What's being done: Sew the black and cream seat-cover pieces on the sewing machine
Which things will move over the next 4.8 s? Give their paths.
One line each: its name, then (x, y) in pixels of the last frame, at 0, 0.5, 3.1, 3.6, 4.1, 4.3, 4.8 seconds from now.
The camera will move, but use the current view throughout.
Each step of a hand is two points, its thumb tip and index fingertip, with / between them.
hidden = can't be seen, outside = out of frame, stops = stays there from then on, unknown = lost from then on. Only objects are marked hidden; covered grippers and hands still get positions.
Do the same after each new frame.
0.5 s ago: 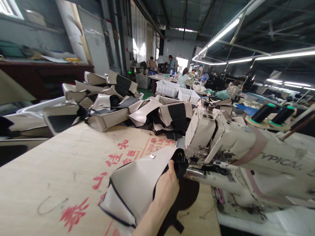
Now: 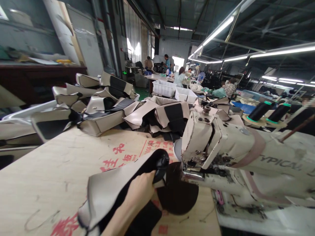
black and cream seat-cover piece: (123, 190) (77, 216) (130, 200) stops
pink thread snips: (219, 198) (219, 198) hidden hidden (225, 219) (219, 230) (201, 231)
left hand: (149, 184)/(156, 178) (121, 214)/(133, 199) (182, 168)/(184, 171) unknown

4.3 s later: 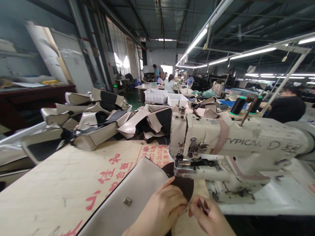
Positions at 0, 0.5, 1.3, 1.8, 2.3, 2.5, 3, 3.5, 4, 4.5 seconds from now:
pink thread snips: (203, 207) (192, 214) (190, 209) (199, 209) (195, 195) (202, 179) (204, 185) (207, 190) (202, 192) (197, 176)
left hand: (185, 205)/(191, 207) (181, 204)/(186, 209) (184, 207)/(187, 211) (181, 205)/(185, 211) (174, 186)/(178, 188) (172, 169)/(176, 169) (171, 165)/(173, 168) (172, 167)/(173, 168) (172, 165)/(174, 167) (172, 170)/(175, 172)
right hand: (190, 205)/(191, 218) (191, 217)/(187, 216) (188, 213)/(184, 205) (189, 212)/(186, 202) (184, 186)/(183, 190) (190, 172)/(189, 175) (189, 178)/(189, 176) (188, 178)/(190, 178) (186, 181)/(186, 179) (182, 170)/(181, 167)

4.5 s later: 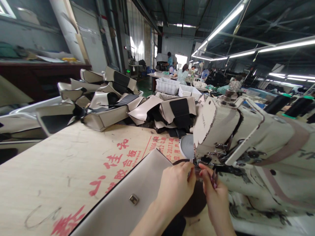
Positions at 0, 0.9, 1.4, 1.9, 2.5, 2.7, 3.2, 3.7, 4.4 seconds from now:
pink thread snips: (215, 179) (216, 175) (218, 177) (219, 178) (218, 178) (220, 178) (211, 170) (214, 186) (215, 177)
left hand: (192, 170)/(196, 173) (190, 161)/(194, 163) (192, 163)/(194, 167) (193, 163)/(195, 166) (192, 163)/(194, 166) (192, 163)/(194, 167) (193, 162)/(194, 169) (196, 186)/(202, 175) (193, 165)/(197, 164)
right hand: (204, 172)/(200, 167) (203, 168)/(201, 169) (204, 169)/(202, 170) (206, 170)/(204, 170) (205, 171)/(204, 170) (207, 168)/(205, 169) (199, 162)/(201, 168) (200, 182)/(200, 187) (205, 168)/(205, 167)

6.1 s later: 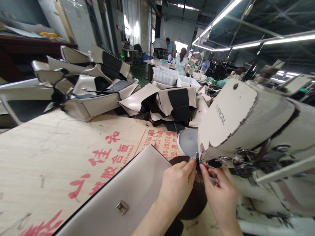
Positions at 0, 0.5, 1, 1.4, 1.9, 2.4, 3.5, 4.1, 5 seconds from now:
pink thread snips: (216, 182) (204, 171) (218, 185) (234, 200) (231, 188) (220, 173) (218, 177) (212, 177) (217, 202)
left hand: (194, 167)/(196, 166) (191, 168)/(194, 160) unknown
right hand: (203, 170)/(205, 169) (203, 169)/(202, 169) (212, 207)/(200, 194) (216, 187)/(209, 189) (217, 179)/(211, 186) (211, 166)/(206, 173) (208, 169)/(205, 170) (204, 168)/(203, 174) (210, 199)/(209, 188)

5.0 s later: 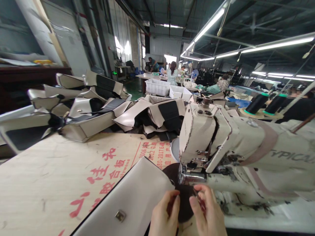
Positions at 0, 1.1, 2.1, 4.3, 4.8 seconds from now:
pink thread snips: (200, 199) (208, 204) (200, 179) (183, 173) (178, 193)
left hand: (179, 197)/(180, 195) (188, 188)/(189, 197) (179, 186)/(178, 187) unknown
right hand: (193, 197)/(194, 189) (191, 198)/(188, 199) (191, 173)/(190, 178) (183, 181)/(183, 178) (180, 202)/(178, 197)

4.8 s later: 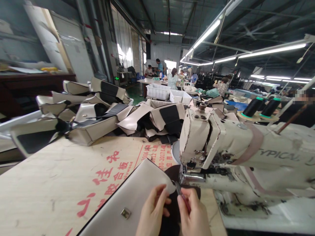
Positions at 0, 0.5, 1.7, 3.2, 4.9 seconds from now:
black and cream seat-cover piece: (129, 205) (129, 205) (147, 171) hidden (142, 215)
pink thread snips: (180, 191) hidden (196, 181) (243, 172) (247, 191)
left hand: (171, 191)/(171, 191) (163, 168)/(165, 173) (177, 163)/(172, 165) unknown

